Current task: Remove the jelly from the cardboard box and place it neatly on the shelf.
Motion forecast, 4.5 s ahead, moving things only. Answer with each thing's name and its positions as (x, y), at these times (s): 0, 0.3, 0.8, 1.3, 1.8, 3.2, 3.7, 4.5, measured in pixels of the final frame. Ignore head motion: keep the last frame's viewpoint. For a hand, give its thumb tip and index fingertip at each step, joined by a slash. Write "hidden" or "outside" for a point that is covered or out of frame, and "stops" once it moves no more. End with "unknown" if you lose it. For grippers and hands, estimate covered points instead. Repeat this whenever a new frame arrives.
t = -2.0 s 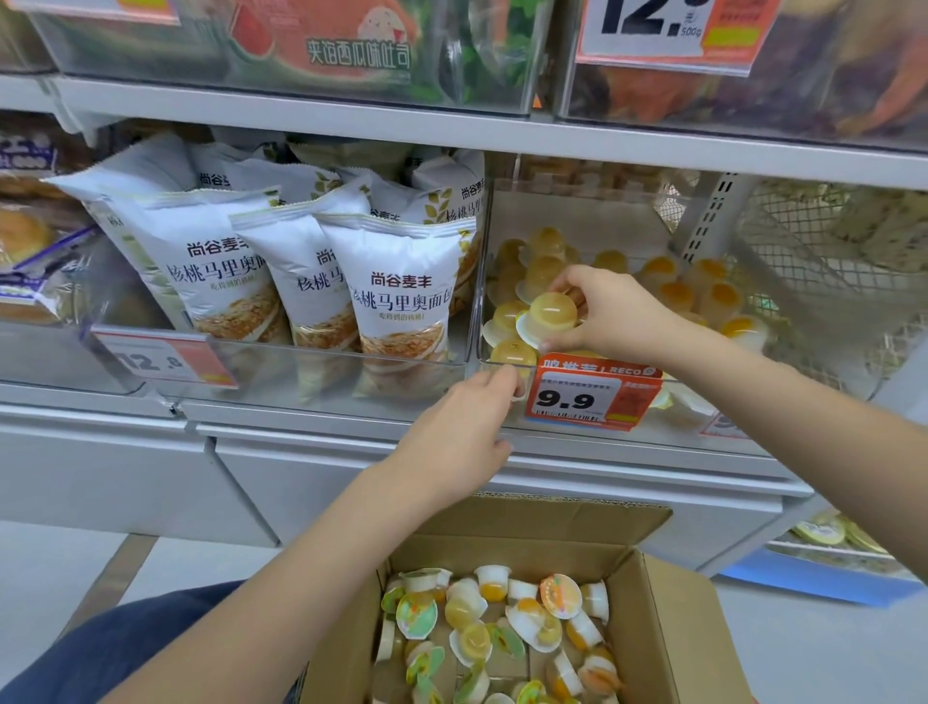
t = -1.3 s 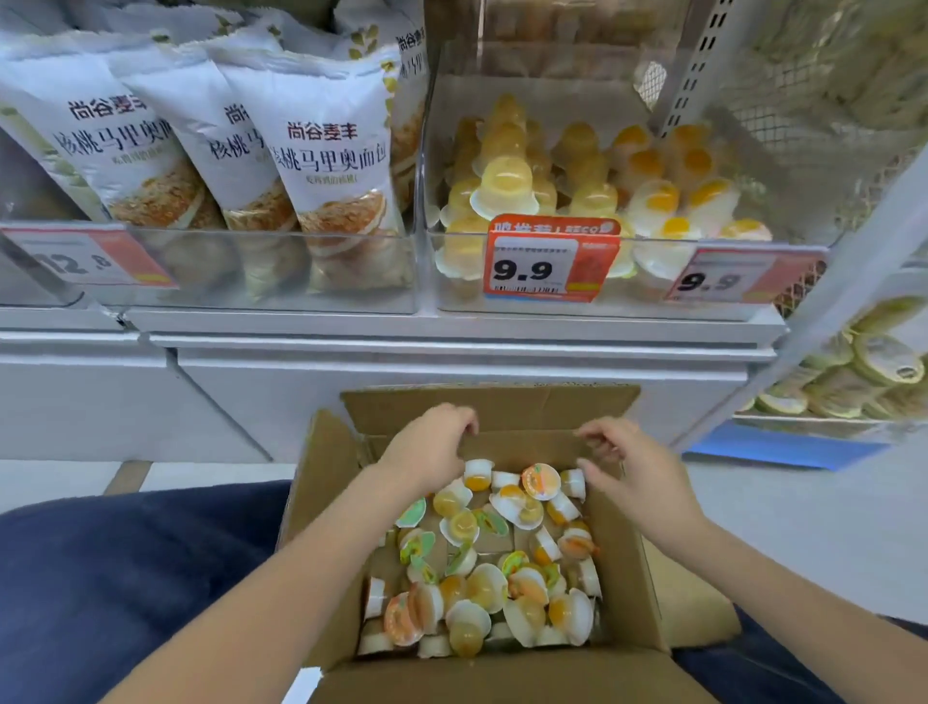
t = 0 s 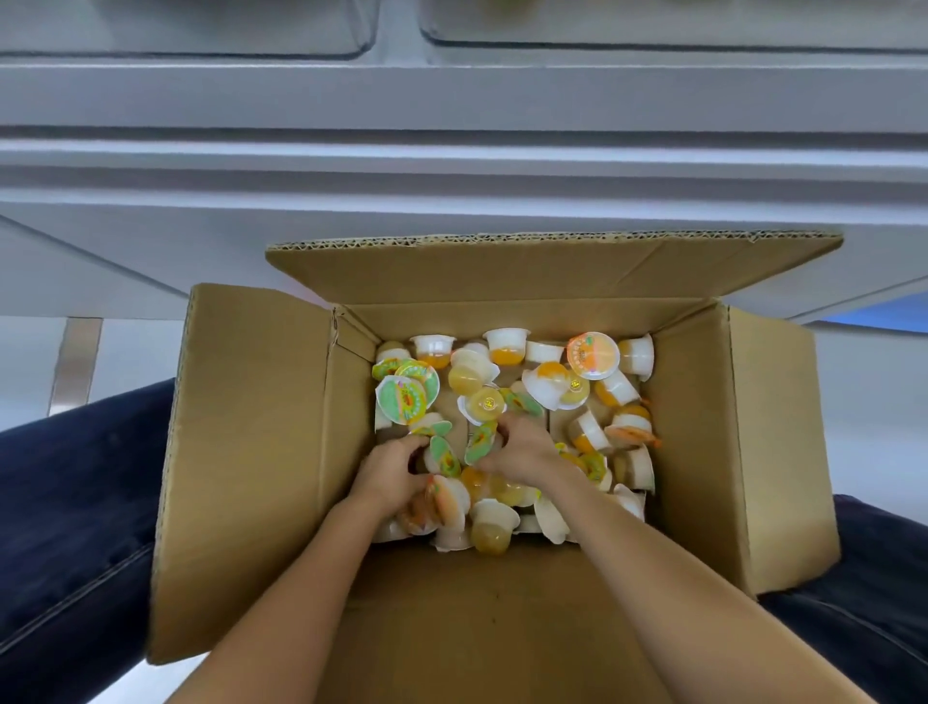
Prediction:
green-lidded jelly cup: (481, 441) (480, 440) (638, 375) hidden hidden outside hidden hidden
green-lidded jelly cup: (439, 456) (438, 458) (536, 397) hidden hidden hidden hidden hidden
left hand: (430, 479)/(433, 439) (431, 480)/(432, 438) (514, 418)/(514, 339) unknown
right hand: (472, 462)/(486, 442) (472, 474)/(482, 430) (598, 438)/(658, 367) unknown

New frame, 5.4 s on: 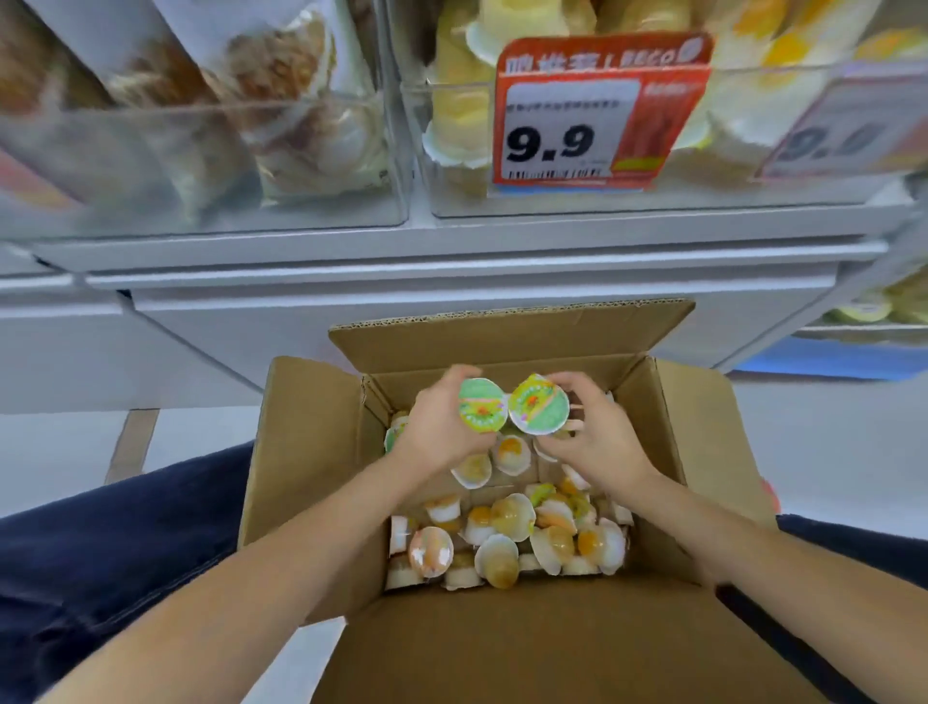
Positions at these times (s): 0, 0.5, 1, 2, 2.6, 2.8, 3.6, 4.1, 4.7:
green-lidded jelly cup: (538, 405) (706, 273) (698, 256) (725, 245) outside outside outside stops
green-lidded jelly cup: (480, 405) (638, 273) (644, 256) (666, 253) outside outside hidden hidden hidden
left hand: (498, 437)/(481, 374) (650, 369)/(639, 249) (680, 305)/(664, 236) (690, 249)/(671, 265) (511, 186)/(511, 134) (511, 180)/(511, 133) (495, 227)/(492, 176) (442, 443)/(455, 425) (478, 475)/(498, 442)
right hand: (530, 433)/(538, 382) (690, 342)/(665, 216) (659, 362)/(622, 178) (646, 326)/(627, 177) outside outside (780, 12)/outside (574, 458)/(567, 436) (524, 488)/(532, 463)

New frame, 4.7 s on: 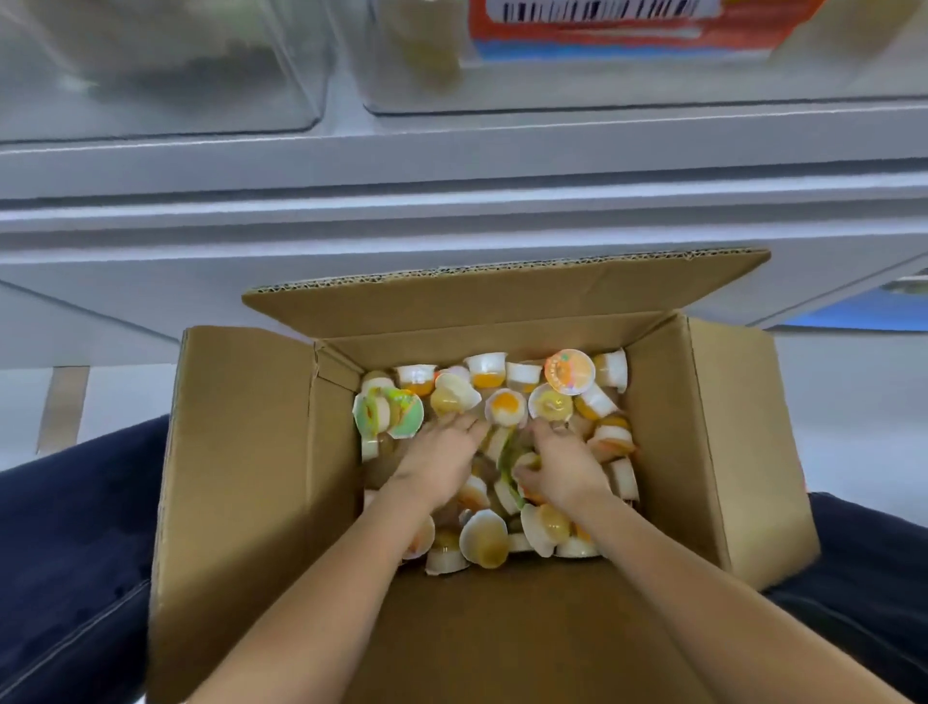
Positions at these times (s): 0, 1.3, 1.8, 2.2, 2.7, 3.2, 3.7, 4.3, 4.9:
green-lidded jelly cup: (525, 467) hidden hidden hidden hidden hidden outside outside outside
left hand: (463, 449)/(487, 410) (733, 413)/(729, 310) unknown

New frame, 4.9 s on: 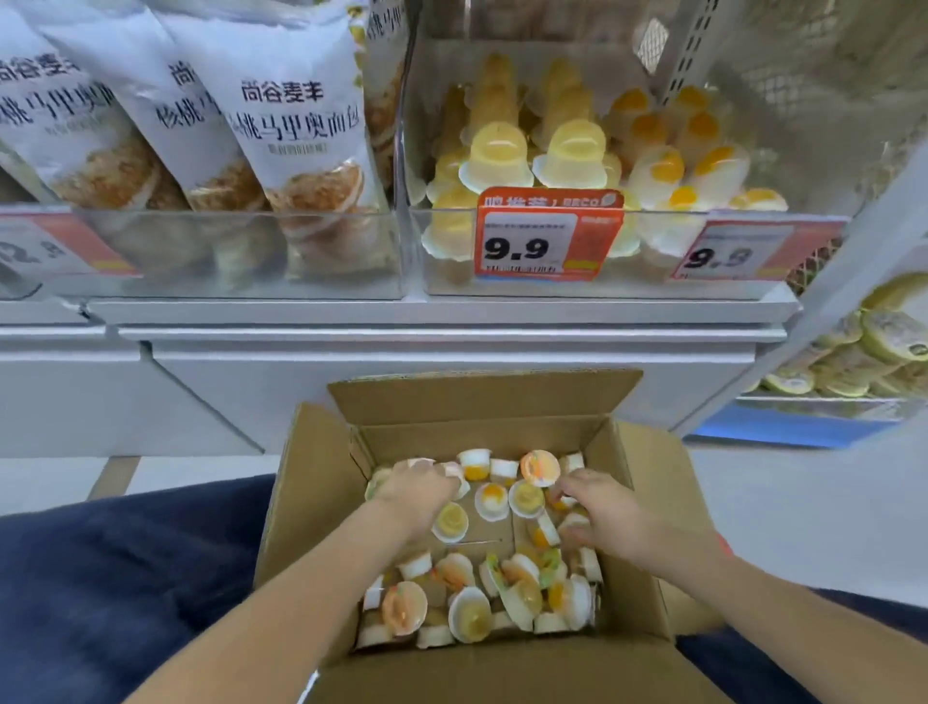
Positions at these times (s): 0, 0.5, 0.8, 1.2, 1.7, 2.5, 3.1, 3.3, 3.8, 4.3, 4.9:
orange-lidded jelly cup: (539, 467) (539, 467) (539, 466) (537, 464) (559, 416) (621, 305) (631, 302) (642, 305) (740, 51) (628, 59) (630, 77)
orange-lidded jelly cup: (474, 463) (474, 463) (477, 458) (479, 466) (491, 404) (560, 328) (565, 324) (577, 324) (686, 79) hidden hidden
left hand: (422, 496)/(450, 477) (489, 473)/(461, 464) (494, 464)/(455, 461) (492, 477)/(470, 471) (495, 437)/(482, 395) (589, 297)/(607, 306) (604, 288)/(612, 295) (607, 280)/(621, 308) (494, 252)/(486, 259) (509, 256)/(475, 258) (493, 305)/(475, 288)
right hand: (562, 526)/(546, 496) (542, 496)/(550, 455) (534, 495)/(545, 457) (532, 489)/(545, 459) (543, 441)/(570, 405) (578, 352)/(566, 267) (579, 357)/(573, 257) (586, 357)/(580, 263) (676, 94)/(724, 34) (609, 106)/(616, 43) (678, 119)/(692, 43)

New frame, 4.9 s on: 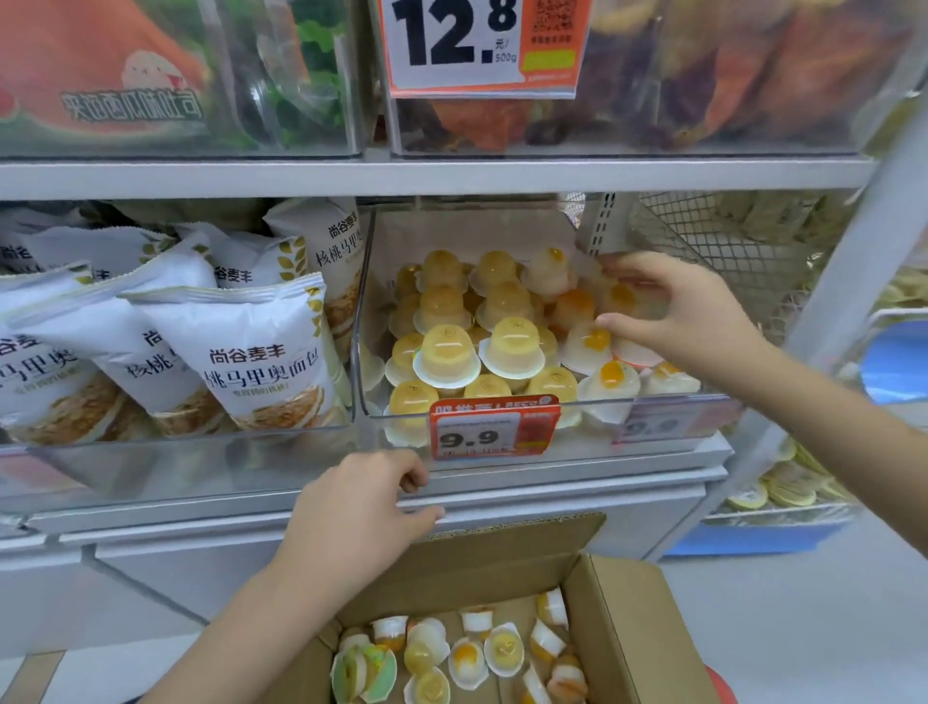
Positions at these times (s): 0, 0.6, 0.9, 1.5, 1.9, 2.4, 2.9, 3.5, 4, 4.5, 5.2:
orange-lidded jelly cup: outside outside outside outside (539, 577) (542, 483) (555, 511) (567, 507) (614, 268) (566, 297) (565, 302)
orange-lidded jelly cup: hidden outside outside outside (477, 596) (505, 522) (520, 545) (524, 536) (587, 294) hidden hidden
left hand: (453, 497)/(434, 477) outside outside outside/(446, 685) (478, 552)/(510, 565) (522, 490)/(542, 448) (546, 548)/(561, 487) (548, 544)/(572, 492) (473, 493)/(465, 446) (469, 482)/(468, 433) (467, 488)/(466, 437)
right hand: (594, 323)/(596, 264) outside/(539, 692) outside (542, 700)/(538, 700) (542, 551)/(524, 543) (521, 517)/(523, 453) (518, 571)/(511, 449) (525, 565)/(521, 457) (573, 295)/(599, 253) (546, 333)/(554, 274) (549, 330)/(555, 277)

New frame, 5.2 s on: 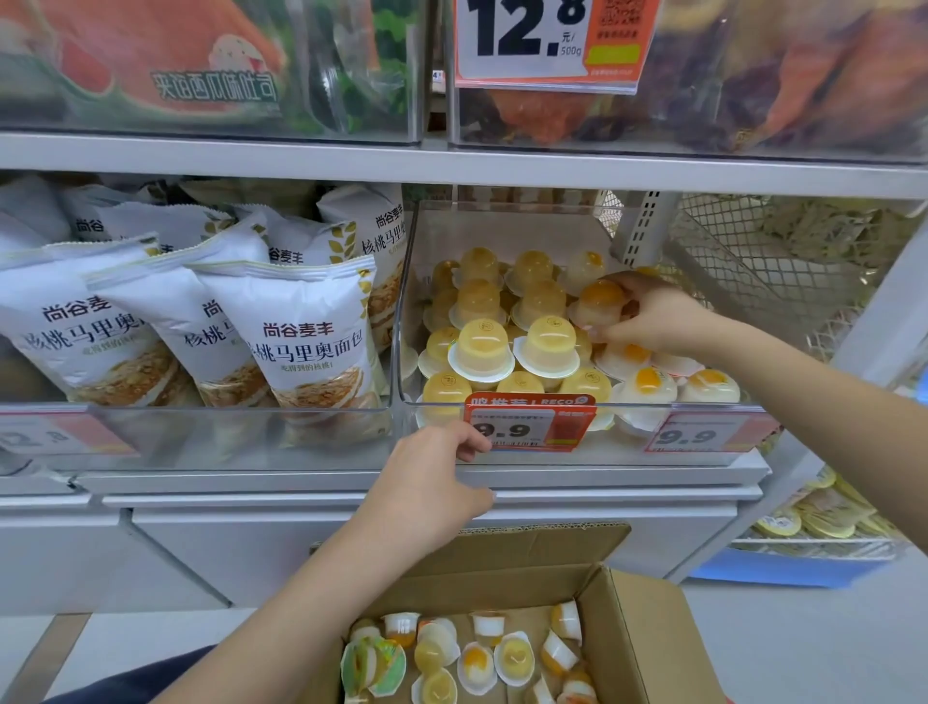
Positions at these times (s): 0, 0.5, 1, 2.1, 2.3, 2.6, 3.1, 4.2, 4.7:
orange-lidded jelly cup: hidden outside outside (561, 636) (577, 592) (616, 550) (603, 476) (709, 440) (636, 321)
orange-lidded jelly cup: hidden outside hidden (506, 667) (521, 621) (563, 566) (578, 526) (661, 460) (620, 352)
left hand: (494, 481)/(496, 431) (479, 582)/(487, 546) outside (514, 627)/(509, 646) (535, 560)/(534, 588) (563, 488)/(579, 497) (573, 449)/(593, 433) (624, 525)/(580, 434) (525, 450)/(534, 403)
right hand: (584, 333)/(592, 280) (692, 538)/(680, 496) outside (556, 633)/(553, 636) (564, 592)/(581, 563) (585, 527)/(598, 487) (580, 476)/(574, 414) (630, 479)/(640, 389) (609, 354)/(605, 294)

